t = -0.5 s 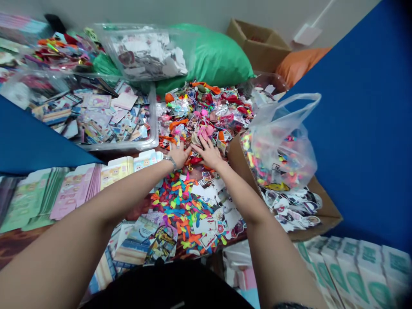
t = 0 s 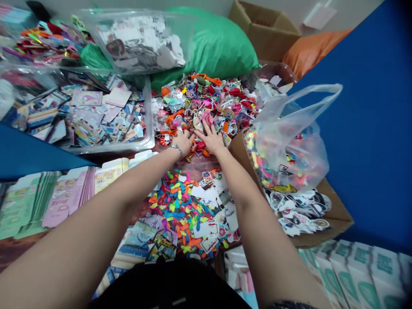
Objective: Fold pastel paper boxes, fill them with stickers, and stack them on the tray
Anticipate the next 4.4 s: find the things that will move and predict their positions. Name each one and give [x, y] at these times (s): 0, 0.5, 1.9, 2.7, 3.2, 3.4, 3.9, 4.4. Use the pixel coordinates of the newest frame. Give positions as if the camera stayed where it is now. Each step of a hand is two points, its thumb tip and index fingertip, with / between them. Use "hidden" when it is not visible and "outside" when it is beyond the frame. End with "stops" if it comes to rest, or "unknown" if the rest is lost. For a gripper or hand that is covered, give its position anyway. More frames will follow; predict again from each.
left hand: [193, 148]/[195, 133] [185, 149]/[187, 136] [130, 279]/[137, 255] [135, 280]/[134, 251] [119, 268]/[126, 261] unknown
right hand: [206, 142]/[194, 130] [183, 153]/[178, 145] [173, 191]/[172, 187] [137, 261]/[130, 247] [330, 198]/[338, 175] outside outside outside

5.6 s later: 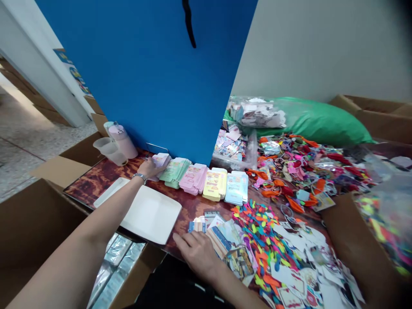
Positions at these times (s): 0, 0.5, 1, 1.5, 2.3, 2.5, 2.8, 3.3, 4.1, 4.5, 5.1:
purple paper box: [159, 160] [184, 178] [216, 208] [215, 210] [199, 203] [203, 207] [207, 212] [214, 222] [228, 228] [231, 233] [233, 232]
blue and tan striped card: hidden hidden hidden hidden hidden [213, 226] [240, 207] [236, 216] [235, 229] hidden hidden
small white sticker: hidden hidden hidden hidden hidden hidden hidden hidden hidden [282, 232] [267, 229]
left hand: [166, 166]/[154, 163] [186, 190]/[176, 170] [213, 219]/[216, 199] [214, 217]/[212, 189] [211, 220]/[203, 190] [208, 227]/[201, 195] [209, 226]/[202, 203] [219, 235]/[210, 210] [227, 238]/[227, 214] [228, 244]/[227, 216] [230, 243]/[231, 215]
right hand: [183, 243]/[175, 236] [198, 204]/[197, 189] [227, 205]/[221, 198] [222, 217]/[216, 200] [210, 245]/[213, 220] [213, 233]/[215, 222] [255, 213]/[257, 207] [250, 223]/[246, 211] [244, 236]/[238, 226] [281, 231]/[281, 223] [268, 230]/[267, 225]

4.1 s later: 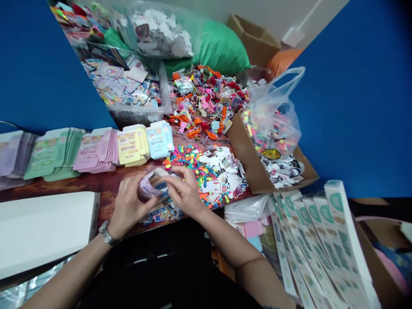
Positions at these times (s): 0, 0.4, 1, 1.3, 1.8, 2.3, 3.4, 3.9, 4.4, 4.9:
purple paper box: [153, 185] [158, 187] [158, 185] [157, 183] [161, 179] [164, 176] [158, 173] [151, 176] [142, 185] [138, 187]
small white sticker: hidden [205, 160] [195, 164] [196, 160] hidden hidden hidden hidden hidden hidden
orange keychain: hidden hidden hidden hidden [191, 132] [191, 132] [193, 131] [154, 167] hidden hidden
left hand: [158, 193]/[150, 172] [161, 196]/[152, 174] [162, 195]/[154, 171] [162, 193]/[153, 168] [167, 188]/[159, 166] [166, 185]/[158, 163] [165, 186]/[155, 164] [161, 186]/[151, 164] [162, 190]/[149, 168] [161, 192]/[143, 165]
right hand: [169, 183]/[162, 177] [204, 160]/[204, 153] [195, 164]/[195, 161] [195, 161]/[199, 165] [170, 174]/[171, 174] [171, 178]/[166, 177] [195, 139]/[194, 137] [163, 174]/[161, 178] [151, 173]/[144, 170] [158, 190]/[149, 178]

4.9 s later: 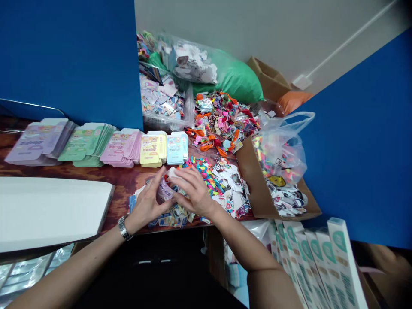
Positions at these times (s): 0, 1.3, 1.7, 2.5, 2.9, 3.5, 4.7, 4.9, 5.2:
purple paper box: [167, 186] [153, 193] [78, 200] [50, 218] stops
purple paper box: [32, 142] [32, 142] [32, 142] [32, 142] [51, 134] [111, 157] [148, 182] [156, 174] [127, 171]
left hand: [174, 197]/[165, 168] [157, 202]/[145, 175] [90, 203]/[51, 181] [50, 164]/outside [70, 139]/[26, 130] [116, 174]/[94, 147] [154, 191]/[140, 157] [157, 208]/[114, 160] [146, 192]/[126, 160]
right hand: [176, 193]/[170, 181] [160, 202]/[154, 183] [151, 206]/[143, 190] [147, 212]/[134, 201] [149, 213]/[136, 204] [135, 178]/[127, 160] [159, 180]/[157, 167] [173, 166]/[171, 161] [168, 181]/[167, 172]

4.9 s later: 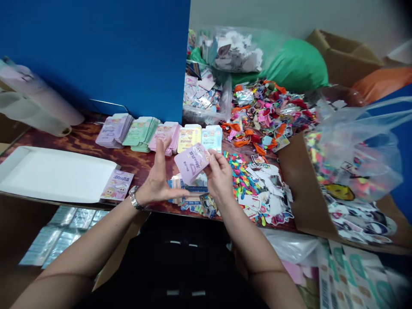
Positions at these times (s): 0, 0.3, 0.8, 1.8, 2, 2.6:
purple paper box: [192, 162] [170, 156] [171, 161] [193, 179] [191, 178] [198, 176]
blue and tan striped card: hidden hidden [190, 177] [207, 172] [209, 170] hidden
left hand: [193, 193]/[164, 143] [184, 177]/[170, 146] [180, 177]/[166, 152] [196, 186]/[195, 166] stops
right hand: [208, 156]/[207, 152] [203, 171]/[201, 162] [194, 185]/[190, 177] [217, 175]/[211, 165] [222, 176]/[217, 165] [233, 189]/[230, 179]

